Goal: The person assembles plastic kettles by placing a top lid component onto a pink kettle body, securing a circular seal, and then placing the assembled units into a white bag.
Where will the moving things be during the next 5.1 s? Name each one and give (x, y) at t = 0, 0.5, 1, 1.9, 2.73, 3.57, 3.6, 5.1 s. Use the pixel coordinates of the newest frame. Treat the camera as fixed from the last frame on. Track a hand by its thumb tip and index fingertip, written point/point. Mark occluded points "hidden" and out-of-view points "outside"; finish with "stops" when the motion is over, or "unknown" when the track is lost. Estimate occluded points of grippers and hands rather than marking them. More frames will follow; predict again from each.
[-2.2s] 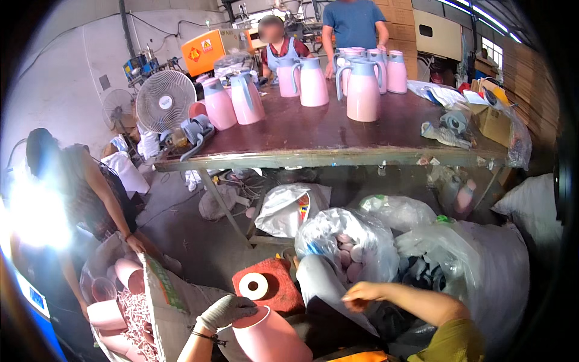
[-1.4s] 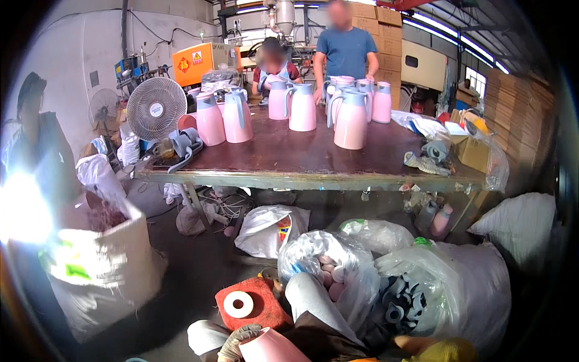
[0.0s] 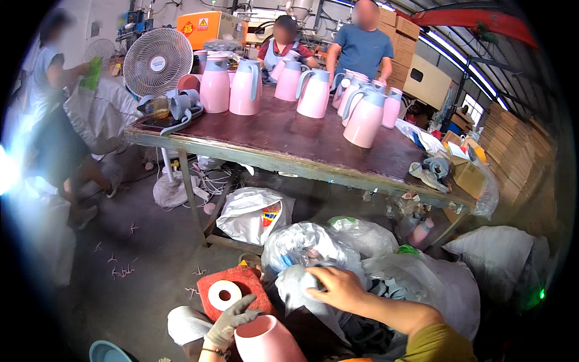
pink kettle body: (269, 343) (269, 350) (265, 347) (269, 345) (269, 340) (274, 353) (275, 353) (280, 357)
blue-grey kettle lid with handle: (303, 282) (251, 321) (268, 275) (287, 284) (291, 286) (282, 285) (283, 283) (271, 284)
left hand: (253, 316)/(255, 302) (246, 325)/(249, 313) (247, 324)/(254, 316) (246, 325)/(251, 319) (246, 322)/(251, 316) (257, 324)/(260, 319) (258, 325)/(261, 320) (258, 329)/(264, 324)
right hand: (307, 292)/(310, 272) (274, 324)/(257, 302) (291, 278)/(285, 277) (307, 278)/(297, 281) (304, 275)/(300, 283) (302, 281)/(295, 285) (302, 281)/(296, 285) (294, 282)/(291, 283)

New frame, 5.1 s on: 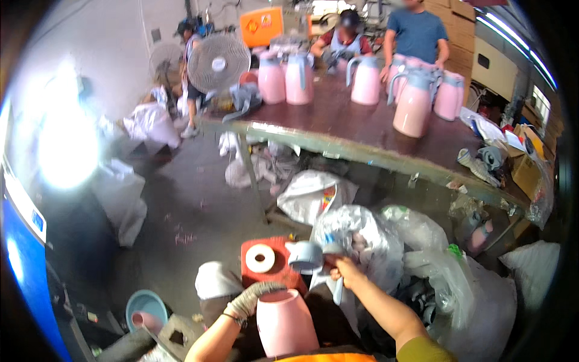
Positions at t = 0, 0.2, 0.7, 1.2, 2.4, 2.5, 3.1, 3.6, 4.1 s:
pink kettle body: (286, 323) (286, 318) (283, 324) (279, 319) (284, 329) (285, 327) (291, 321) (292, 312) (255, 259)
blue-grey kettle lid with handle: (307, 256) (307, 260) (282, 278) (281, 285) (289, 292) (288, 290) (298, 283) (299, 274) (256, 240)
cream ring-shaped roll: (260, 258) (260, 258) (260, 258) (260, 258) (260, 258) (260, 258) (273, 255) (265, 259) (214, 256)
left hand: (276, 290)/(284, 288) (263, 271)/(290, 278) (246, 274)/(275, 277) (257, 282)/(280, 283) (286, 299)/(293, 289) (284, 299)/(293, 290) (281, 258)/(274, 247) (275, 267)/(263, 247) (216, 251)/(205, 241)
right hand: (328, 258)/(326, 259) (334, 256)/(332, 260) (303, 267)/(299, 267) (302, 277)/(300, 273) (303, 309)/(281, 275) (302, 308)/(282, 274) (312, 304)/(295, 263) (311, 301)/(298, 254) (271, 261)/(252, 217)

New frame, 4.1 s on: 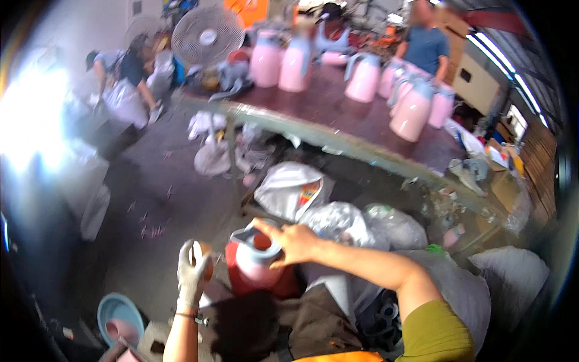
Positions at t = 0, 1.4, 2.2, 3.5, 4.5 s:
pink kettle body: (258, 267) (265, 267) (387, 128) hidden (351, 88)
blue-grey kettle lid with handle: (259, 245) (268, 240) (405, 87) hidden hidden
cream ring-shaped roll: (203, 261) (257, 191) (272, 259) (264, 267) (264, 267)
pink kettle body: hidden hidden hidden outside (273, 263)
left hand: (208, 257)/(192, 243) (276, 209)/(256, 173) (282, 270)/(271, 246) outside (279, 316)/(285, 301)
right hand: (274, 267)/(255, 219) (303, 256)/(304, 232) (422, 130)/(435, 113) (301, 238)/(297, 230) (300, 275)/(293, 272)

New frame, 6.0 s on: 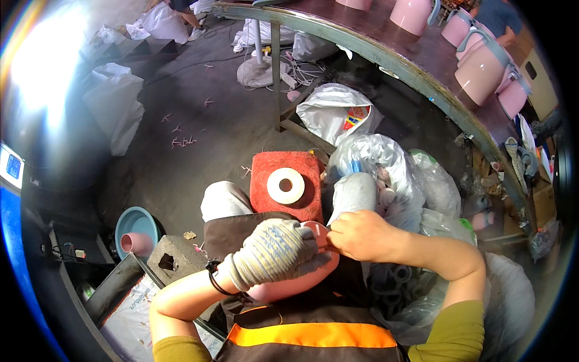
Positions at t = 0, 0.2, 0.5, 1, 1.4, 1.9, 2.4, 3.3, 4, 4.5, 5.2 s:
pink kettle body: (294, 271) (281, 263) (268, 256) (289, 258) (305, 263) (317, 266) (293, 268) (302, 261) (298, 259) (291, 261) (287, 265)
blue-grey kettle lid with handle: hidden hidden hidden hidden hidden (369, 230) (301, 205) (345, 210) (343, 212) (314, 193) (291, 211)
pink plastic scrap piece: (322, 237) (315, 241) (368, 183) hidden hidden hidden hidden hidden hidden hidden hidden
left hand: (325, 257)/(307, 250) (277, 231)/(265, 237) (244, 221)/(240, 235) (264, 207)/(270, 221) (289, 223)/(296, 223) (327, 224)/(338, 215) (282, 225)/(294, 214) (311, 232)/(321, 220) (300, 219)/(306, 212) (263, 189)/(300, 203) (247, 194)/(287, 204)
right hand: (337, 246)/(341, 242) (340, 250)/(345, 245) (382, 189)/(380, 185) (415, 217)/(416, 216) (368, 282)/(383, 269) (379, 192)/(366, 197) (305, 235)/(313, 203) (369, 216)/(363, 224) (363, 219)/(358, 224) (346, 194)/(334, 188) (314, 199)/(307, 195)

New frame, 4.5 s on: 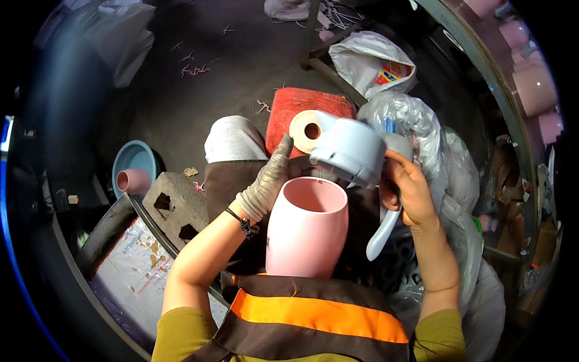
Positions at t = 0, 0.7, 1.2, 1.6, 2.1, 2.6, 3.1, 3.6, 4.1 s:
cream ring-shaped roll: (308, 130) (308, 130) (308, 130) (308, 130) (308, 130) (308, 130) (308, 130) (308, 130) (323, 136)
pink kettle body: (307, 229) (302, 233) (301, 239) (313, 239) (312, 232) (310, 241) (312, 242) (320, 251) (362, 193)
blue-grey kettle lid with handle: (349, 151) (317, 167) (315, 177) (313, 175) (316, 178) (312, 183) (315, 184) (341, 189) (431, 158)
left hand: (288, 135)/(328, 158) (266, 139)/(313, 157) (294, 174)/(320, 168) (308, 186)/(322, 171) (307, 190)/(316, 173) (306, 197)/(312, 184) (308, 196)/(316, 184) (337, 216)/(348, 195) (327, 151)/(332, 119)
right hand: (389, 163)/(374, 150) (350, 160)/(340, 152) (348, 173)/(339, 156) (342, 174)/(332, 155) (342, 178)/(333, 158) (330, 220)/(315, 171) (334, 224)/(320, 175) (359, 235)/(349, 175) (422, 211)/(438, 139)

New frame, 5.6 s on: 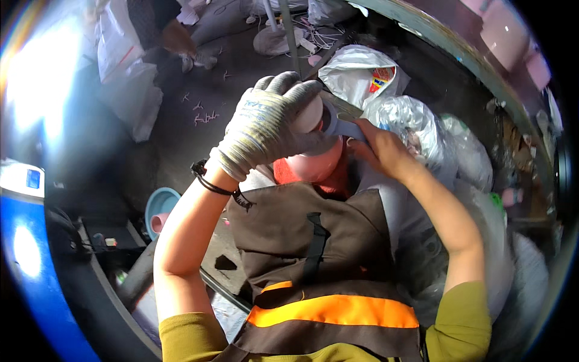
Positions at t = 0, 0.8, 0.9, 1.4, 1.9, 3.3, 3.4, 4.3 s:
cream ring-shaped roll: (306, 113) (318, 109) (304, 99) (296, 137) (298, 151) stops
pink kettle body: (314, 161) (319, 159) (310, 158) (434, 13) outside hidden hidden hidden
blue-grey kettle lid with handle: (333, 124) (332, 132) (312, 130) hidden hidden hidden hidden hidden
white woven sack: (118, 41) (118, 41) (118, 41) (118, 41) (118, 41) (162, 207) (162, 208) (153, 194)
left hand: (314, 133)/(316, 83) (329, 132)/(325, 83) (317, 112)/(305, 71) (311, 144)/(293, 118) (283, 190)/(275, 175) (174, 221)/(163, 204) (175, 223)/(163, 207) (170, 192)/(157, 178)
right hand: (351, 145)/(349, 122) (350, 154)/(351, 140) (347, 152)/(347, 140) (504, 63)/(512, 49) outside (214, 212)/(205, 203) (219, 198)/(211, 187) (196, 186)/(204, 188)

